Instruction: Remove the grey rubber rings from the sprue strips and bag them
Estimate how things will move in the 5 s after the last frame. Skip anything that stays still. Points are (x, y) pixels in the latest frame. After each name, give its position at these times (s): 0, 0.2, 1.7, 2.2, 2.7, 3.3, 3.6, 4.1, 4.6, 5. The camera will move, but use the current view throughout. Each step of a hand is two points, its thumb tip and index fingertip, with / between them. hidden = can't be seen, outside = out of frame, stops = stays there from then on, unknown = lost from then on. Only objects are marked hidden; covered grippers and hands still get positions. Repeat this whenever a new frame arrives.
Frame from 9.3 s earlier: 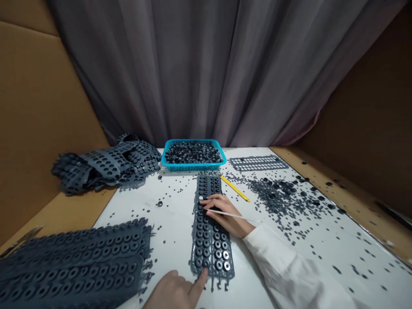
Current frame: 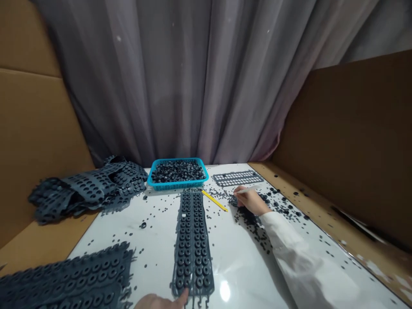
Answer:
grey rubber sprue strip with rings: (192, 239) (192, 239) (253, 215) (271, 227) (264, 238) (213, 290) (211, 287) (211, 284) (210, 275) (209, 270)
flat white stick: (246, 191) (261, 195) (246, 258) (246, 258) (246, 258) (246, 258) (246, 258) (250, 243) (226, 222) (239, 232)
right hand: (235, 192)/(235, 196) (243, 198)/(243, 202) (284, 190)/(278, 182) (292, 195)/(281, 203) (271, 208)/(271, 216) (208, 219)/(204, 210) (234, 231)/(230, 236) (232, 233)/(238, 241) (220, 229)/(214, 227) (214, 242)/(220, 238)

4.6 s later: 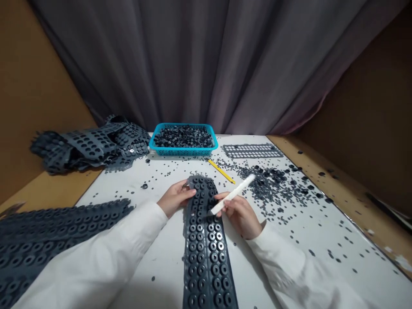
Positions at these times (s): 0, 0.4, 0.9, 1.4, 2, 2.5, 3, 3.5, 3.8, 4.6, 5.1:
flat white stick: (232, 195) (246, 206) (244, 218) (244, 223) (242, 217) (234, 211) (238, 212) (238, 210) (239, 208) (243, 217) (243, 212)
left hand: (198, 191)/(199, 184) (199, 191)/(199, 184) (196, 189)/(193, 177) (195, 189)/(195, 180) (190, 208)/(191, 203) (192, 206)/(192, 207) (194, 208)/(195, 210) (196, 211)/(195, 208) (196, 212)/(195, 212) stops
right hand: (224, 201)/(217, 198) (215, 213)/(223, 209) (211, 215)/(217, 217) (212, 216)/(210, 215) (210, 208)/(210, 207) (202, 210)/(200, 209) (207, 214)/(205, 213) (208, 211)/(206, 210) (209, 211)/(208, 209) (209, 212)/(209, 212) (211, 209)/(210, 209)

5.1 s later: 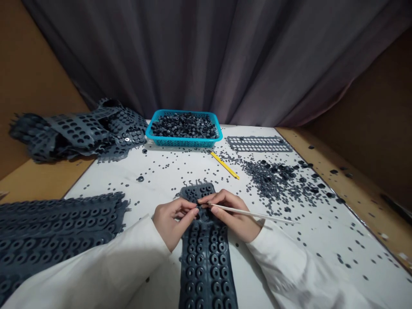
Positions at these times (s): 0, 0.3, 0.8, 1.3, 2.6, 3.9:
flat white stick: (250, 214) (250, 212) (254, 211) (253, 211) (250, 232) (259, 215)
left hand: (196, 210)/(195, 209) (196, 211)/(195, 211) (195, 204)/(188, 205) (200, 207)/(189, 198) (201, 209)/(191, 203) (200, 206)/(190, 200)
right hand: (213, 209)/(212, 208) (213, 210)/(212, 210) (218, 205)/(217, 205) (218, 208)/(218, 209) (211, 217)/(208, 216) (222, 197)/(219, 197)

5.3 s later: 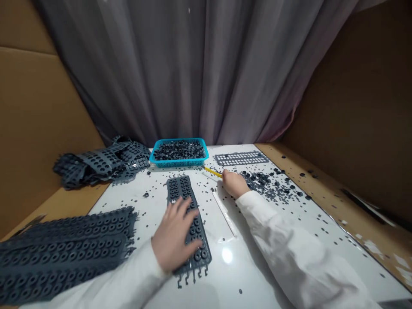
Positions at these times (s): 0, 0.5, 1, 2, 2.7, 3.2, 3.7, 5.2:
yellow pen-shaped tool: (217, 174) (224, 218) (219, 235) (239, 246) (236, 240) (239, 240) (238, 240) (235, 234)
left hand: (198, 238)/(201, 213) (196, 266)/(203, 252) (198, 259)/(203, 254) (200, 255)/(201, 253) (203, 253)/(204, 259) (203, 255)/(206, 255) (202, 255)/(205, 257) (188, 230)/(190, 226)
right hand: (225, 178)/(222, 178) (226, 208)/(228, 213) (211, 232)/(213, 239) (216, 254)/(220, 256) (213, 253)/(217, 251) (215, 250)/(221, 248) (213, 250)/(219, 246) (212, 240)/(217, 234)

